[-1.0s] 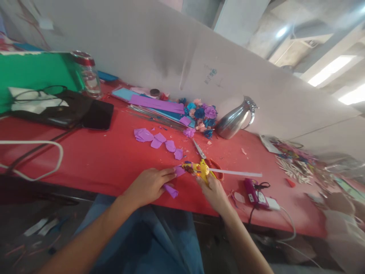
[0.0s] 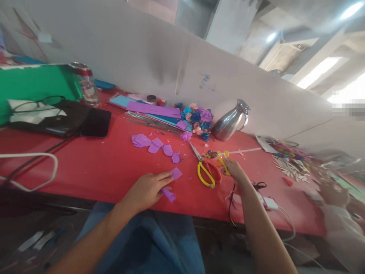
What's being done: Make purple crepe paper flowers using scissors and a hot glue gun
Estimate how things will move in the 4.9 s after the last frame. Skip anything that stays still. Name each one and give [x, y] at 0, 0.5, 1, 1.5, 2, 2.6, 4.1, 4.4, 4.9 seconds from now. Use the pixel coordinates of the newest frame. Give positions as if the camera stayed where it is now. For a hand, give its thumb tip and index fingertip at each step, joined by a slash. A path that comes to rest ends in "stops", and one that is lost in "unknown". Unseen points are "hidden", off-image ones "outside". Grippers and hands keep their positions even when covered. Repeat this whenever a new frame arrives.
purple crepe paper petal: [176, 174] [174, 173] [172, 145] [183, 136] [187, 135] [183, 138] [184, 137] [182, 136] [181, 134]
purple paper bud on wire stem: [169, 195] [168, 180] [168, 153] [164, 124] [176, 130] [178, 130] [179, 137] [178, 136] [177, 135]
left hand: [162, 188]/[175, 180] [167, 177]/[170, 179] [168, 147]/[159, 150] [168, 134]/[169, 135] [173, 138]/[171, 138] [175, 142]/[172, 143] [176, 146]/[174, 146] [175, 145]/[173, 146] [174, 144]/[173, 144]
right hand: [222, 156]/[219, 165] [225, 154]/[225, 154] [170, 153]/[168, 145] [188, 134]/[184, 136] [192, 134]/[188, 135] [188, 136]/[186, 139] [189, 134]/[186, 138] [187, 139]/[186, 136] [181, 139]/[180, 140]

